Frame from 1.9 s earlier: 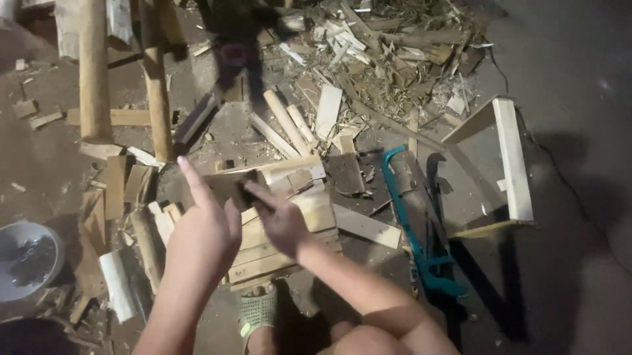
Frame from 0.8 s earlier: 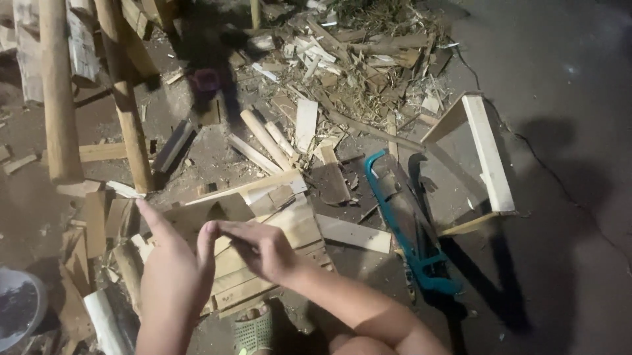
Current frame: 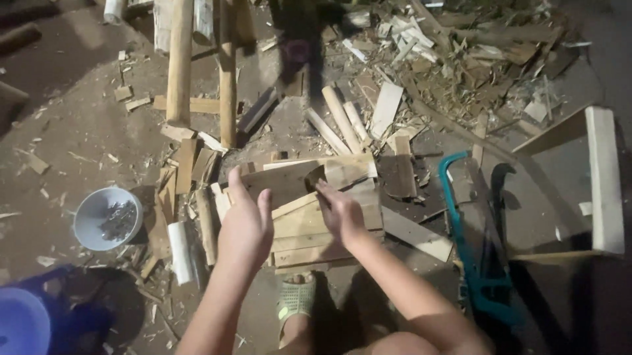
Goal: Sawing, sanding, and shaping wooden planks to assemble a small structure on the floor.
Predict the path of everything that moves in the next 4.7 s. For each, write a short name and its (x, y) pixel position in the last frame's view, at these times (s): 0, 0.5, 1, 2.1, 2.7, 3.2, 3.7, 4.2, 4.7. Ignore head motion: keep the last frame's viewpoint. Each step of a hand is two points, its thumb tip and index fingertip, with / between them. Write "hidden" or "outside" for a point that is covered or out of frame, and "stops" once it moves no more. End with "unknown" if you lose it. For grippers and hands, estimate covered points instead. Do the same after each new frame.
wide grey-brown wooden plank: (279, 183) (316, 191) (323, 190) (324, 211) (323, 215) (327, 216) (253, 237) (174, 228) (179, 229)
reddish sandpaper piece: (316, 181) (322, 179) (353, 158) (337, 201) (362, 186) (370, 191) (372, 197) (364, 200) (362, 201)
left hand: (268, 191)/(237, 166) (282, 220)/(279, 202) (308, 232)/(287, 208) (313, 259)/(317, 237) (309, 262)/(313, 243) (303, 268)/(309, 250) (212, 269)/(204, 265) (155, 262)/(161, 259) (199, 255)/(185, 254)
right hand: (316, 195)/(310, 187) (329, 194)/(325, 187) (360, 179)/(355, 162) (350, 222)/(336, 213) (365, 202)/(362, 195) (382, 196)/(377, 191) (391, 206)/(392, 203) stops

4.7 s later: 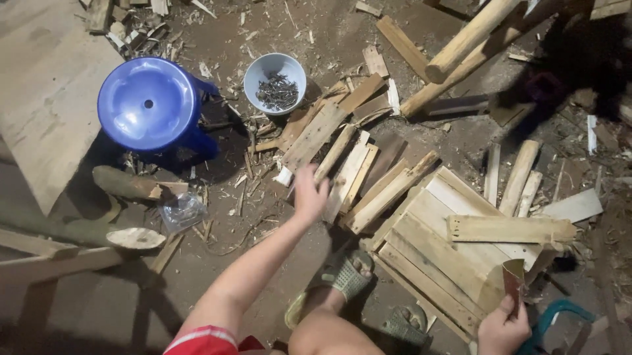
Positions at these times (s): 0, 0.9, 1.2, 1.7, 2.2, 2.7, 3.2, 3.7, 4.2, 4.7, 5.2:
reddish sandpaper piece: (513, 281) (538, 319) (474, 330) (465, 329) stops
narrow pale wooden plank: (347, 176) (365, 170) (420, 198) (475, 227) (463, 228) (475, 223) (445, 196) (429, 186) (453, 211) (471, 212) (470, 216)
curved billhook knife: outside outside outside outside outside outside outside outside outside (533, 272) (513, 264)
teal hacksaw: (558, 325) (558, 325) (558, 325) outside outside outside outside outside stops
left hand: (325, 179)/(313, 167) (346, 204)/(340, 204) (387, 230)/(372, 233) (442, 245)/(431, 236) (437, 241)/(435, 231) (454, 248)/(438, 232) (429, 231)/(425, 210) (398, 218)/(400, 200) (432, 240)/(424, 223) (444, 226)/(439, 219) (440, 221)/(442, 220)
right hand: (509, 300)/(512, 294) (555, 339)/(539, 330) (491, 341)/(480, 341) outside outside outside outside outside outside outside (508, 349)/(519, 354)

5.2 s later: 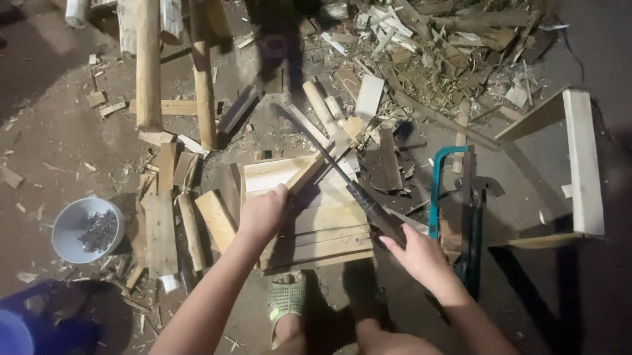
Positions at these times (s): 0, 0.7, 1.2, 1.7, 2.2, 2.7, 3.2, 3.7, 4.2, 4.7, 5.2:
curved billhook knife: (346, 179) (356, 181) (355, 182) (356, 183) (368, 148) (355, 180) (357, 181) stops
left hand: (278, 202)/(279, 200) (282, 199)/(284, 200) (283, 196)/(284, 198) (281, 197)/(283, 197) (284, 198)/(285, 198) (283, 196)/(286, 197) (282, 197)/(286, 197) (281, 197)/(284, 197) (290, 201)/(281, 195) (290, 197)/(284, 194) (285, 194)/(282, 194)
right hand: (384, 239)/(403, 230) (380, 231)/(401, 225) (390, 226)/(390, 242) (391, 219)/(389, 248) (391, 214)/(402, 212) (378, 233)/(394, 235) (391, 228)/(391, 239) (389, 221)/(389, 245) (393, 226)/(393, 247) (394, 236)/(397, 249) (391, 236)/(408, 234)

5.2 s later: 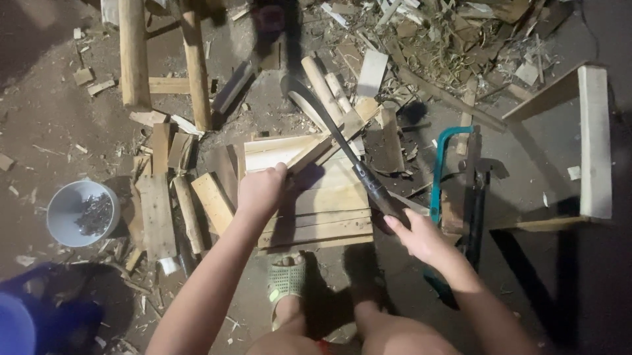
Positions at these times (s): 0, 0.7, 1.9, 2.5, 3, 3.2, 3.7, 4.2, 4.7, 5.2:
curved billhook knife: (357, 166) (361, 167) (361, 167) (361, 149) (360, 162) (356, 167) (392, 131) (354, 165) (362, 164) (361, 163)
right hand: (389, 219)/(406, 217) (389, 225)/(408, 219) (389, 227)/(408, 224) (391, 210)/(392, 222) (393, 214)/(399, 221) (391, 212)/(389, 234) (405, 203)/(408, 210) (378, 223)/(397, 221) (398, 215)/(418, 210) (393, 216)/(408, 215)

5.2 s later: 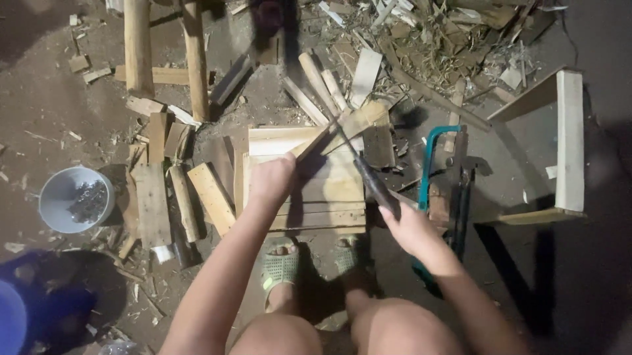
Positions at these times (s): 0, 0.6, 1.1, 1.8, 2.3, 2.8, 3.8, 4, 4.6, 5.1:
curved billhook knife: (357, 158) (359, 161) (355, 165) (385, 128) (352, 163) (356, 153) (355, 157) (379, 132) (356, 164) (355, 160)
right hand: (387, 209)/(401, 210) (391, 210)/(393, 225) (389, 208)/(386, 231) (397, 204)/(409, 194) (370, 215)/(390, 216) (377, 208)/(390, 214) (378, 210)/(379, 228) (391, 200)/(390, 210) (375, 217)/(390, 220) (378, 211)/(400, 213)

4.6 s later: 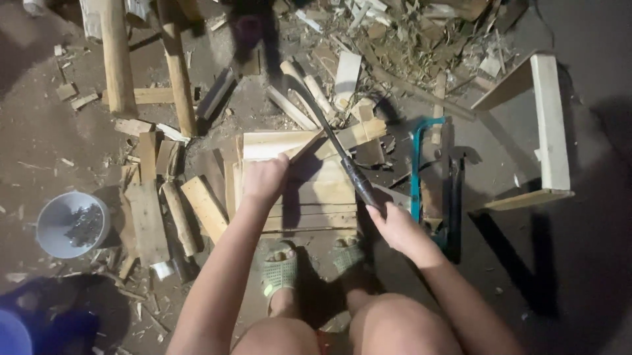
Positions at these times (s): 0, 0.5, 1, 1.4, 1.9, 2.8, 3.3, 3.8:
curved billhook knife: (346, 161) (345, 157) (338, 159) (347, 157) (349, 166) (370, 141) (355, 167) (357, 173)
right hand: (368, 210)/(384, 213) (372, 205)/(394, 205) (365, 202)/(381, 195) (379, 201)/(383, 204) (370, 213)/(387, 214) (392, 199)/(394, 218) (386, 212)/(395, 227) (383, 215)/(386, 238)

